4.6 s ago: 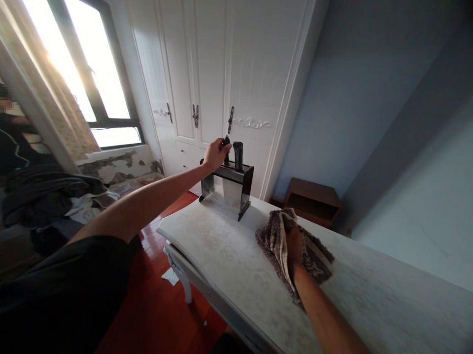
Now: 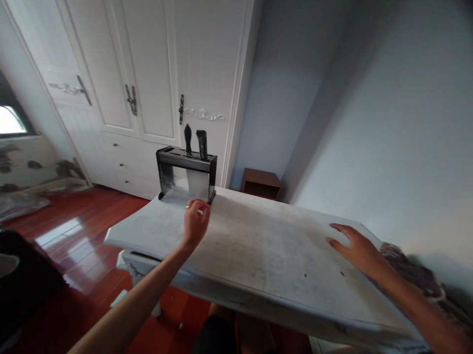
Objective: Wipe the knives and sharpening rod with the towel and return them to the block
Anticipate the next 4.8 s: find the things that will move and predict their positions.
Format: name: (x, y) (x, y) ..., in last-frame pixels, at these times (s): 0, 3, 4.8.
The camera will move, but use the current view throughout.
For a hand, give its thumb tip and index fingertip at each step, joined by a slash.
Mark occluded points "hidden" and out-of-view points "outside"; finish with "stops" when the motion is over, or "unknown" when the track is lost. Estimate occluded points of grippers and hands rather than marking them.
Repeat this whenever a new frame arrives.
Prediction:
black knife block with clear panel: (186, 175) (281, 187) (354, 208)
black-handled sharpening rod: (188, 145) (290, 155) (368, 178)
left hand: (206, 210)/(209, 209) (256, 192)/(261, 182) unknown

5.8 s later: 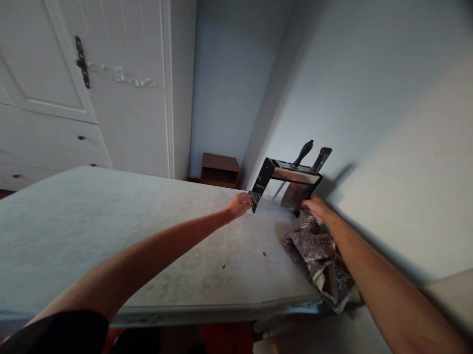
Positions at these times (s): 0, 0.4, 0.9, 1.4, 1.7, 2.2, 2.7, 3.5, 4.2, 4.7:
left hand: (250, 208)/(254, 200) (219, 209)/(219, 205) (191, 203)/(192, 204) (190, 200)/(192, 205) (192, 209)/(193, 215) (192, 210)/(193, 215) (192, 211)/(193, 216) stops

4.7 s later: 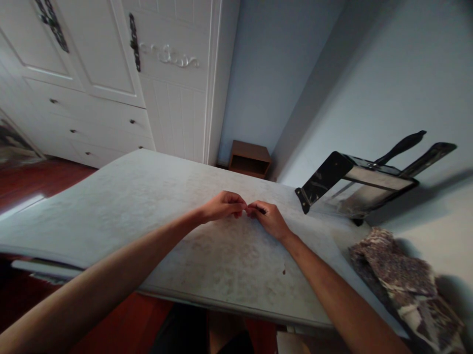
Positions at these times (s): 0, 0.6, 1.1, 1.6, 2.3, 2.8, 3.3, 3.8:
left hand: (248, 207)/(246, 212) (251, 207)/(249, 212) (252, 205)/(248, 211) (254, 203)/(253, 209) (264, 206)/(261, 214) (266, 213)/(259, 218) (261, 208)/(258, 209) (257, 210)/(254, 211)
right hand: (246, 208)/(246, 213) (249, 207)/(246, 214) (251, 205)/(249, 213) (256, 203)/(252, 212) (261, 206)/(257, 215) (263, 212)/(259, 220) (271, 206)/(263, 214) (287, 214)/(277, 223)

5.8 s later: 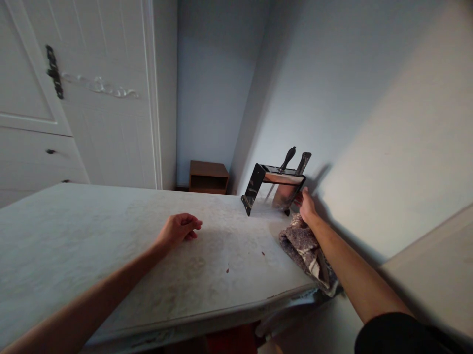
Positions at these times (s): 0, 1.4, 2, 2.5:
black knife block with clear panel: (275, 190) (273, 189) (257, 184) (195, 183)
black-handled sharpening rod: (287, 161) (286, 162) (269, 149) (206, 139)
left hand: (205, 222)/(198, 226) (257, 203)/(248, 179) (237, 200)/(228, 171) (160, 205)/(160, 167)
right hand: (305, 187)/(296, 192) (302, 183)/(289, 181) (287, 173)/(273, 174) (233, 173)/(218, 173)

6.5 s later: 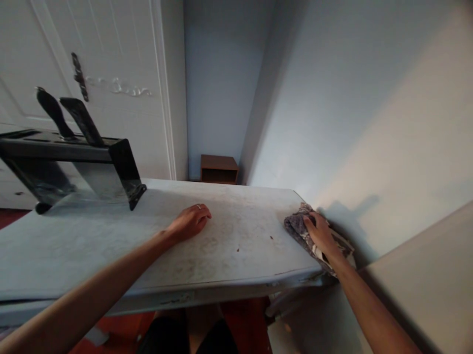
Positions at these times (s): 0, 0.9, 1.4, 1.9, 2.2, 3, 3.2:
brown patterned towel: (314, 236) (220, 213) (175, 202) (164, 204) (163, 199) stops
left hand: (205, 218)/(211, 220) (211, 240)/(215, 236) (209, 231)/(209, 232) (206, 226)/(206, 227) (201, 220)/(200, 218) (219, 221)/(220, 221) (223, 219)/(225, 219)

